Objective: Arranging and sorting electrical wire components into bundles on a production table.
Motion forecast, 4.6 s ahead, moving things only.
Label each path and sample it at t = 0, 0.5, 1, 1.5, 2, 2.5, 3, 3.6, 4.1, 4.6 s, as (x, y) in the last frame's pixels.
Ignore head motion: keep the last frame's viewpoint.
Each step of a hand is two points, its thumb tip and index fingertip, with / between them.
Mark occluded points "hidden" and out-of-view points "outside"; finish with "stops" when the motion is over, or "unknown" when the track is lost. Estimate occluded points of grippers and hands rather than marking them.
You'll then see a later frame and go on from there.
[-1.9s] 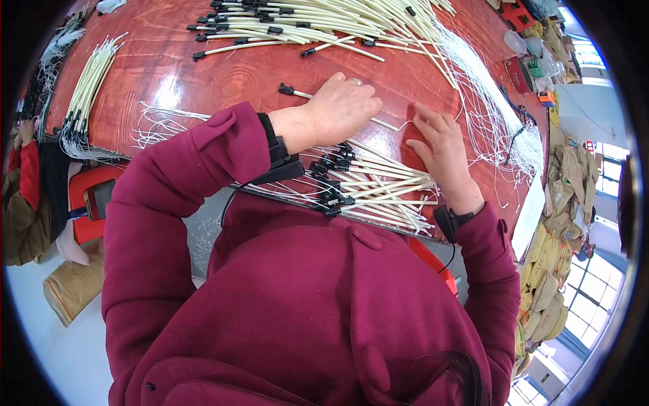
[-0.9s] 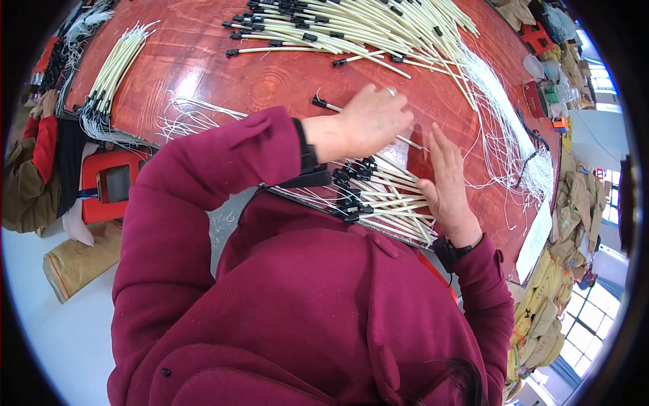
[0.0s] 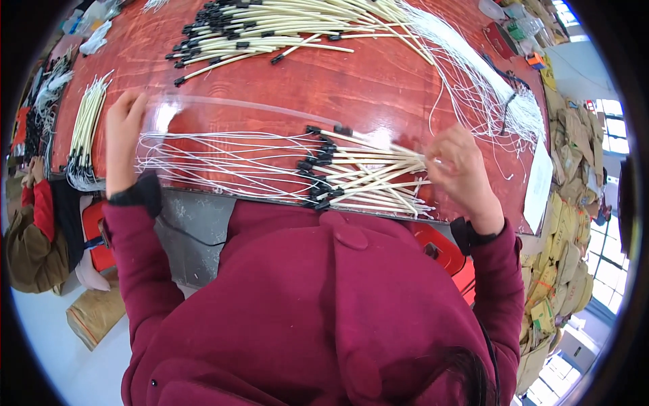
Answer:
cream tube with black connector: (380, 143) (372, 184) hidden hidden hidden hidden hidden hidden hidden hidden
cream tube with black connector: (302, 45) (302, 45) (302, 45) (302, 45) (302, 45) (307, 49) (196, 109) (204, 104) (213, 100) (323, 102)
thin white wire: (436, 107) (436, 107) (459, 139) (415, 115) (365, 110) (370, 114) (355, 109) (349, 111) (354, 112) (392, 115)
left hand: (145, 95)/(147, 98) (314, 72)/(310, 62) (432, 134)/(432, 130) (367, 80)/(355, 93) (261, 92)/(248, 79) (338, 54)/(338, 49) (222, 99)/(226, 93) (232, 97)/(236, 91) (241, 98)/(247, 90) (363, 115)/(361, 104)
right hand: (430, 160)/(434, 155) (445, 150)/(444, 132) (445, 166)/(442, 148) (428, 147)/(430, 124) (417, 146)/(414, 120) (415, 140)/(414, 123) (414, 137)/(413, 122) (409, 139)/(413, 121) (409, 137)/(413, 120) (386, 137)/(393, 95)

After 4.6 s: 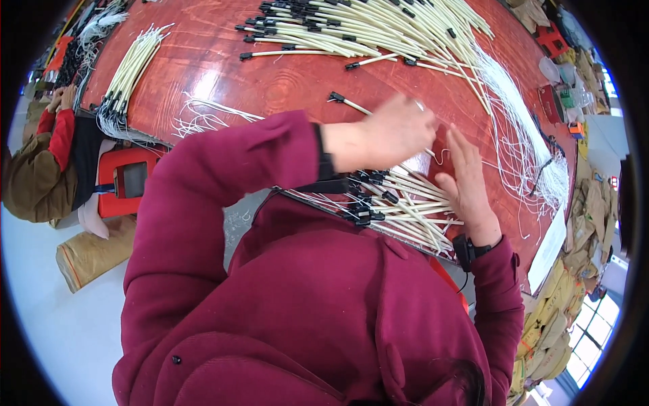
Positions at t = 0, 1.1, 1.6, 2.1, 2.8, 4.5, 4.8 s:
cream tube with black connector: (383, 122) (425, 189) hidden hidden hidden hidden hidden
thin white wire: (444, 154) (351, 149) hidden hidden hidden hidden hidden
cream tube with black connector: hidden hidden hidden hidden (332, 53) (265, 92) (270, 91)
thin white wire: hidden (476, 178) (474, 175) (428, 133) (416, 133) (408, 127) (409, 127)
left hand: (418, 146)/(419, 135) (215, 74)/(212, 65) (439, 138)/(444, 133) (336, 101)/(331, 97) (333, 74)/(332, 62) (320, 99)/(319, 96) (326, 99)/(328, 94)
right hand: (433, 172)/(449, 134) (478, 212)/(481, 204) (476, 199)/(479, 181) (449, 174)/(460, 141) (441, 182)/(458, 147) (447, 168)/(455, 147) (447, 168)/(456, 147)

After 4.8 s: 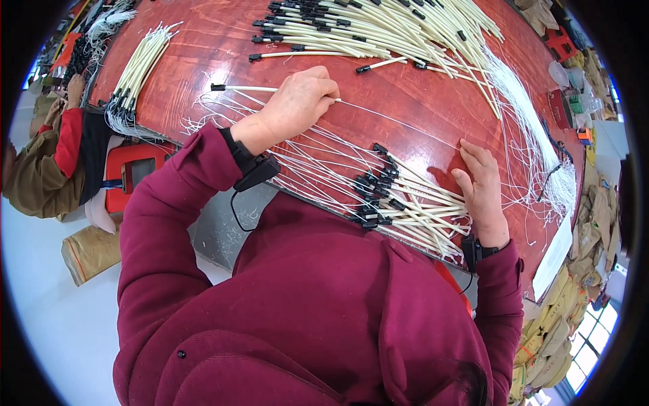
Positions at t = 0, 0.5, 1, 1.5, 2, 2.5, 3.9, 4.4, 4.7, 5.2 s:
cream tube with black connector: (276, 91) (385, 117) (386, 118) (424, 215) hidden hidden hidden hidden hidden hidden
thin white wire: (416, 129) (455, 144) (439, 146) (344, 172) hidden hidden hidden hidden hidden hidden
cream tube with black connector: (299, 54) (299, 54) (299, 54) (299, 54) (299, 54) (299, 54) (303, 66) (263, 99) (267, 98) (318, 94)
thin white wire: hidden hidden hidden (502, 194) (500, 191) (473, 150) (418, 131) (414, 128) (413, 128) (428, 136)
left hand: (332, 99)/(334, 95) (433, 147)/(437, 138) (331, 87)/(325, 85) (200, 97)/(194, 91) (464, 181)/(460, 174) (387, 115)/(385, 112) (335, 66)/(339, 58) (298, 95)/(299, 93) (302, 96)/(303, 93) (353, 107)/(360, 102)
right hand: (453, 171)/(463, 150) (439, 175)/(452, 138) (438, 149)/(440, 143) (470, 240)/(475, 235) (485, 208)/(484, 195) (475, 180)/(476, 156) (446, 171)/(461, 145) (445, 170)/(460, 145) (439, 171)/(458, 146) (435, 177)/(453, 143)

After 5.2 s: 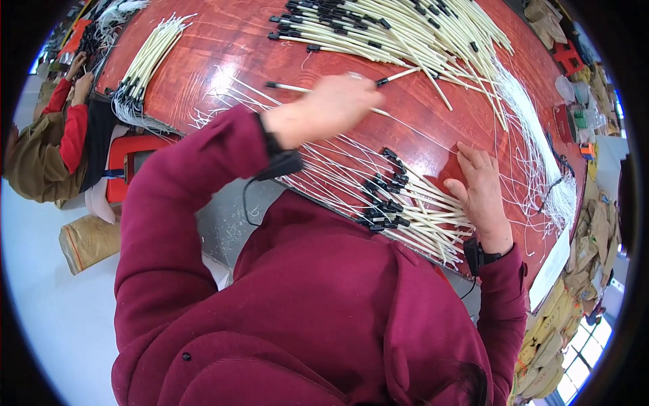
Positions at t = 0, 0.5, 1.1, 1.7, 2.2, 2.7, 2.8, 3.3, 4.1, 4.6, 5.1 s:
cream tube with black connector: (330, 95) (400, 124) (422, 140) (443, 241) stops
thin white wire: (436, 143) (455, 155) (452, 164) (345, 147) hidden hidden hidden hidden hidden hidden hidden
cream tube with black connector: (426, 72) (426, 72) (426, 72) (426, 72) (426, 72) (426, 72) (426, 72) (422, 66) (279, 88) (287, 99) (291, 95)
thin white wire: hidden hidden hidden (499, 202) (502, 195) (455, 154) (451, 153) (452, 157) (430, 142) stops
left hand: (364, 110)/(371, 105) (369, 107)/(374, 93) (348, 99)/(350, 91) (296, 78)/(294, 66) (469, 181)/(469, 175) (364, 110)/(362, 107) (362, 111)/(358, 107) (415, 99)/(412, 89) (322, 94)/(332, 88) (325, 98)/(331, 92) (328, 94)/(335, 88)
right hand: (441, 183)/(459, 151) (453, 168)/(465, 135) (458, 172)/(460, 168) (492, 216)/(495, 199) (492, 208)/(495, 187) (470, 188)/(478, 160) (461, 189)/(473, 160) (453, 197)/(470, 162) (453, 191)/(470, 161) (448, 191)/(469, 161) (445, 192)/(469, 162)

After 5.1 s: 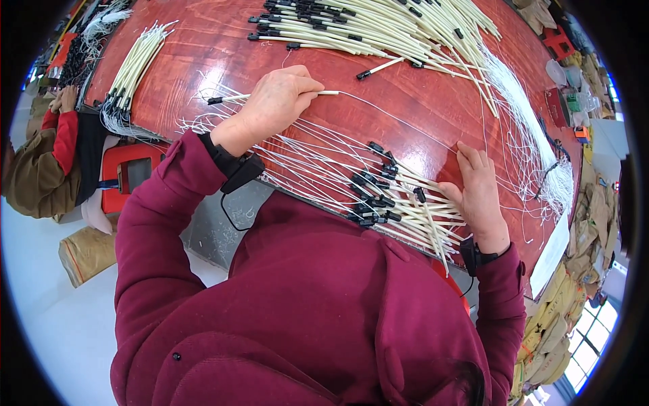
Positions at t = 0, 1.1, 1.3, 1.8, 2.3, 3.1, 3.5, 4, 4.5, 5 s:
cream tube with black connector: (434, 230) (434, 230) (434, 230) (434, 230) (434, 230) (434, 230) (434, 230) (434, 230) (434, 230) (392, 196)
cream tube with black connector: (274, 94) (387, 113) (392, 115) (393, 118) (422, 176) hidden hidden hidden hidden hidden
thin white wire: (416, 129) (449, 146) (454, 153) (445, 146) (360, 141) hidden hidden hidden hidden hidden
thin white wire: hidden hidden hidden hidden (507, 190) (499, 195) (478, 153) (446, 140) (431, 139) (426, 142)
left hand: (312, 90)/(319, 84) (420, 146)/(423, 143) (404, 130)/(408, 117) (354, 108)/(355, 92) (206, 98)/(204, 93) (475, 167)/(471, 163) (378, 113)/(377, 108) (345, 113)/(339, 103) (416, 199)/(429, 186) (389, 200)/(384, 183)
right hand: (437, 183)/(461, 152) (431, 179)/(447, 138) (450, 164)/(462, 128) (435, 146)/(436, 139) (468, 220)/(473, 215) (494, 195)/(497, 172) (483, 181)/(486, 153) (448, 177)/(465, 144) (449, 178)/(463, 146) (450, 184)/(462, 154)

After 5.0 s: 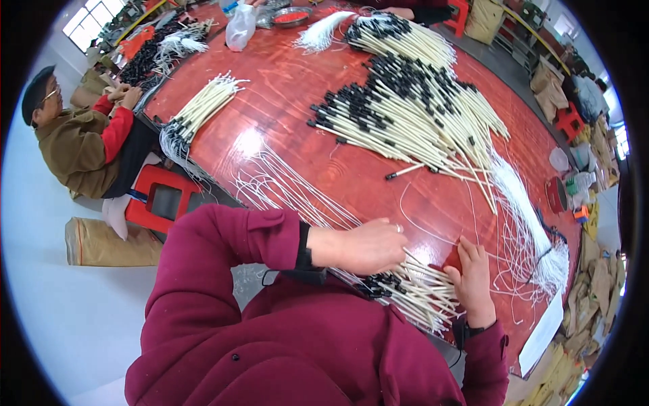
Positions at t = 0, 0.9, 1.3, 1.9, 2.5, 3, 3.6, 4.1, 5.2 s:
thin white wire: (431, 232) (428, 230) (435, 233) (436, 228) (437, 231) (425, 250) (425, 230) (415, 226) (415, 225)
cream tube with black connector: hidden hidden hidden (426, 153) (410, 160) (326, 157) (328, 171) (311, 169) (292, 150)
left hand: (394, 277)/(392, 263) (386, 296)/(422, 281) (398, 267)/(422, 246) (437, 153)/(440, 152) (442, 171)/(447, 167) (369, 178)/(373, 172) (371, 185)/(360, 180) (358, 176)/(349, 167) (337, 163)/(345, 157)

